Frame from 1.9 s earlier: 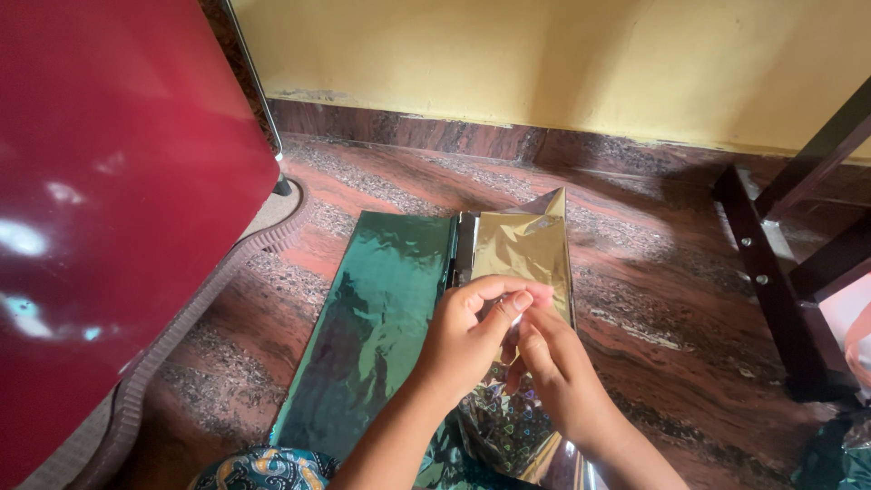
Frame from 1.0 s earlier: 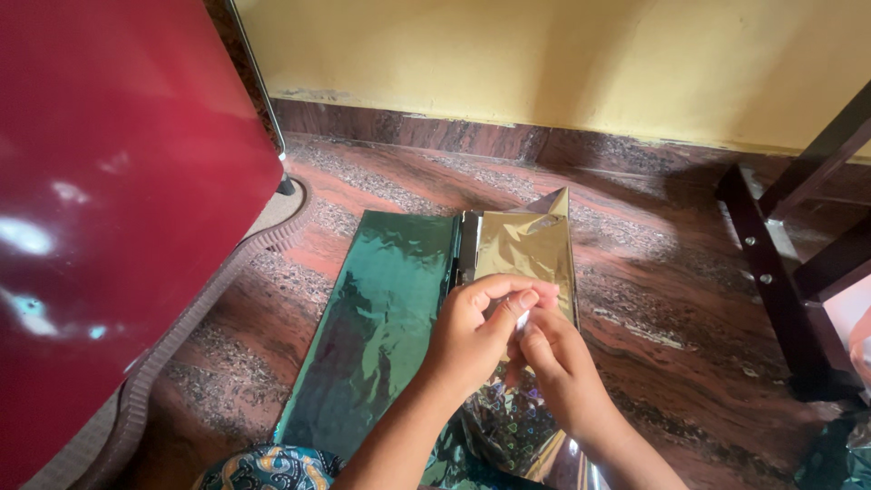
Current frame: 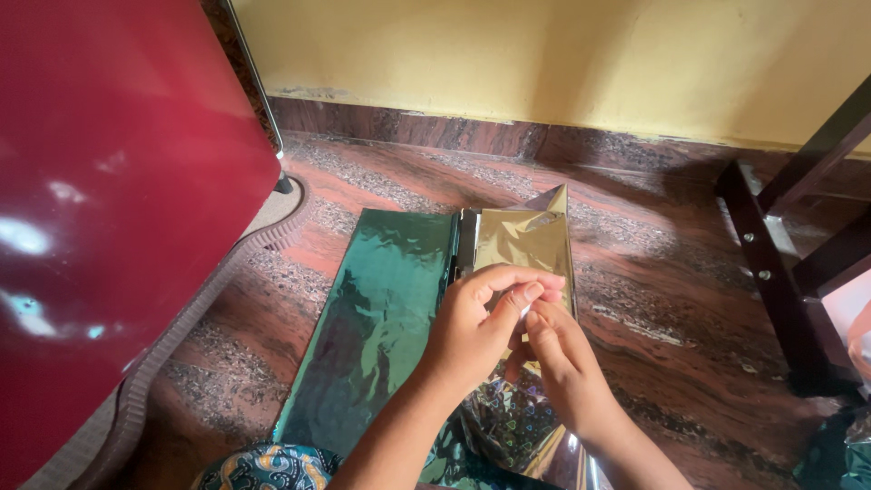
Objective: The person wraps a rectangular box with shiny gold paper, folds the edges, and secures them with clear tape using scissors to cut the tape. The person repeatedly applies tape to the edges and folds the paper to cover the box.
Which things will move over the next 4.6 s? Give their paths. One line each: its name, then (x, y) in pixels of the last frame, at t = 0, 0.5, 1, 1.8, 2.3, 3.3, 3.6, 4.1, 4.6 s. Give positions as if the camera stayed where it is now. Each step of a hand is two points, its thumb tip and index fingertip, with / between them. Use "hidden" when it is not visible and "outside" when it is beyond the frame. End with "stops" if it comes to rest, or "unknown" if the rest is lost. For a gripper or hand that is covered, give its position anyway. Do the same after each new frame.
small roll of clear tape: (524, 313) (514, 304) (535, 287) (523, 293) (523, 299) (529, 315) (535, 312) (531, 309) (532, 319)
left hand: (534, 290)/(551, 284) (521, 269)/(534, 255) (515, 302)/(520, 285) (504, 301)/(497, 297) (517, 286)/(536, 291) (519, 290)/(547, 298) (524, 291)/(547, 299) (523, 288)/(549, 299) (530, 288)/(566, 295)
right hand: (534, 316)/(505, 327) (530, 314)/(494, 297) (536, 303)/(507, 285) (547, 309)/(507, 291) (536, 313)/(512, 281) (567, 336)/(526, 289) (551, 335)/(519, 296) (529, 327)/(497, 315) (545, 326)/(499, 312)

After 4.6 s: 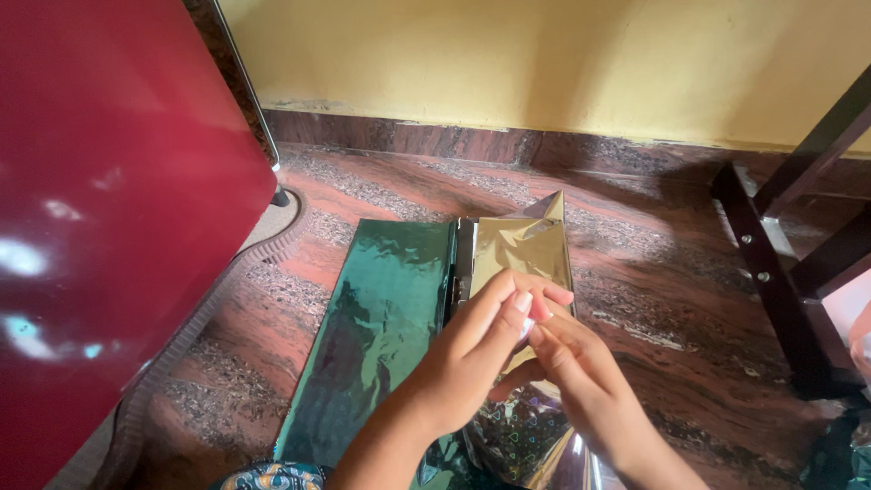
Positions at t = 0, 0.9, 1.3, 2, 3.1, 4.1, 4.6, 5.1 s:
small roll of clear tape: (527, 327) (530, 331) (524, 329) (498, 320) (496, 326) (627, 346) (732, 426) (718, 398)
left hand: (523, 296)/(560, 302) (526, 302)/(557, 313) (513, 293)/(534, 322) (485, 283)/(491, 293) (515, 322)/(510, 320) (665, 354)/(655, 351) (777, 441)/(764, 435) (767, 411)/(752, 406)
right hand: (541, 333)/(494, 319) (534, 334)/(499, 345) (535, 332)/(500, 326) (510, 344)/(511, 314) (541, 310)/(527, 311) (701, 393)/(698, 386) outside outside

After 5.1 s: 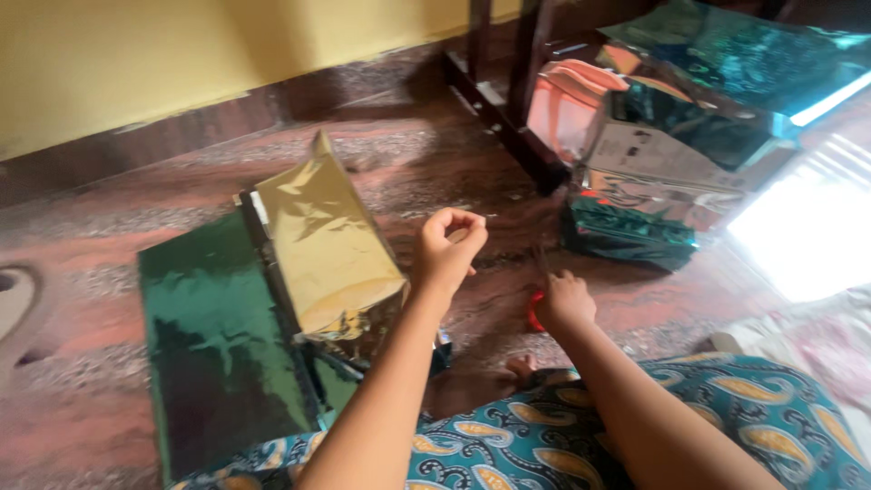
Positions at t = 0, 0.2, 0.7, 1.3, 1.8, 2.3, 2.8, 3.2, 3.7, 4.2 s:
small roll of clear tape: (457, 234) (360, 254) (269, 313) (177, 350) (191, 327) (217, 328) (228, 315) (216, 307) (221, 301) (224, 297)
orange-handled scissors: (542, 293) (484, 297) (443, 305) (317, 240) (172, 281) (179, 264) (182, 268) (205, 263) (222, 258) (224, 252)
left hand: (483, 222)/(478, 226) (386, 239)/(385, 240) (291, 286)/(294, 283) (202, 327)/(188, 326) (197, 321)/(183, 322) (248, 324)/(202, 295) (252, 311)/(230, 302) (230, 311)/(209, 313) (229, 304)/(210, 306) (233, 299)/(214, 303)
right hand: (542, 298)/(545, 281) (495, 313)/(484, 289) (426, 281)/(424, 266) (376, 223)/(361, 237) (238, 290)/(249, 278) (252, 273)/(252, 257) (239, 273)/(241, 265) (249, 284)/(259, 263) (264, 278)/(274, 257) (265, 271)/(269, 241)

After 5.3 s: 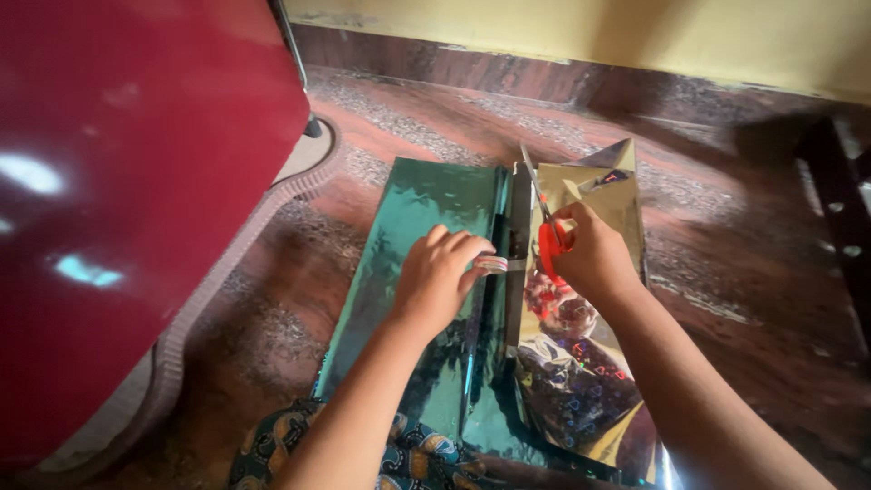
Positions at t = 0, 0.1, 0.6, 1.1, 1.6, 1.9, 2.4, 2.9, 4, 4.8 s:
small roll of clear tape: (490, 264) (487, 264) (481, 267) (480, 267) (473, 269) stops
orange-handled scissors: (548, 225) (541, 226) (529, 234) (523, 237) (531, 237) (531, 233) (529, 242) (539, 234) (516, 330) (518, 319)
left hand: (479, 267)/(487, 253) (478, 265)/(484, 250) (474, 271)/(474, 257) (471, 274)/(473, 254) (468, 279)/(467, 259) (467, 275)/(467, 256) (461, 275)/(458, 266) stops
right hand: (547, 249)/(560, 219) (539, 250)/(552, 222) (528, 250)/(542, 223) (522, 249)/(533, 228) (538, 249)/(540, 229) (532, 248)/(538, 224) (524, 249)/(539, 226) (526, 243)/(538, 231) (507, 303)/(502, 349) (510, 296)/(500, 335)

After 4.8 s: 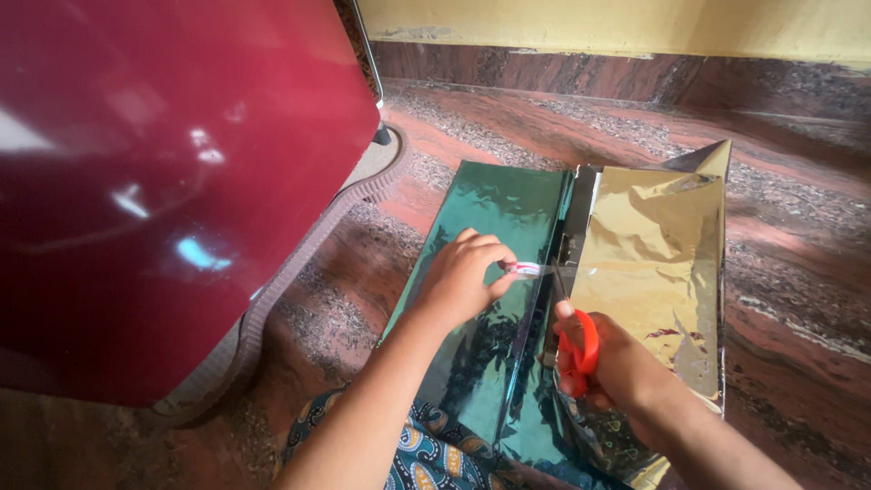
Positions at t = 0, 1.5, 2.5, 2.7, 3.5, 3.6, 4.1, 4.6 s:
small roll of clear tape: (524, 269) (506, 276) (529, 264) (534, 266) (540, 276) (543, 276) (544, 276) (610, 248)
orange-handled scissors: (572, 324) (788, 363) (763, 365) stops
left hand: (511, 276)/(508, 267) (494, 277)/(489, 269) (511, 267)/(510, 258) (517, 271)/(517, 261) (525, 277)/(526, 268) (527, 278)/(527, 267) (524, 276)/(525, 268) (560, 274)/(549, 229)
right hand: (561, 299)/(552, 338) (635, 286)/(651, 246) (589, 267)/(577, 249) (576, 271)/(561, 254) (578, 283)/(578, 260) (577, 283)/(575, 257) (584, 284)/(600, 271) (696, 229)/(685, 236)

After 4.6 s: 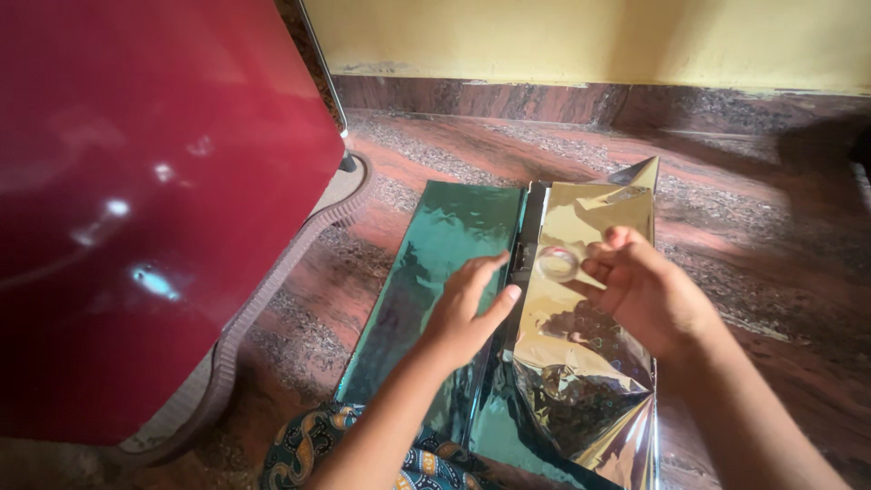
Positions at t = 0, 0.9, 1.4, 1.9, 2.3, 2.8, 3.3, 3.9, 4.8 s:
small roll of clear tape: (558, 263) (606, 257) (681, 275) (681, 291) (632, 290) (659, 257) (576, 252) (641, 269) (829, 241)
box in shiny gold and green wrapping paper: (514, 320) (514, 320) (523, 315) (539, 307) (550, 307) (528, 291) (524, 287) (552, 285) (550, 297)
left hand: (517, 289)/(506, 248) (403, 311)/(371, 289) (412, 286)/(400, 289) (445, 231)/(438, 231) (543, 275)/(539, 266) (578, 315)/(563, 292) (562, 364)/(552, 307) (524, 349)/(521, 294) (633, 240)/(640, 222)
right hand: (627, 241)/(619, 249) (688, 264)/(650, 253) (744, 278)/(723, 274) (707, 296)/(689, 286) (654, 292)/(642, 275) (697, 240)/(683, 227) (618, 229)/(599, 215) (705, 249)/(689, 245) outside

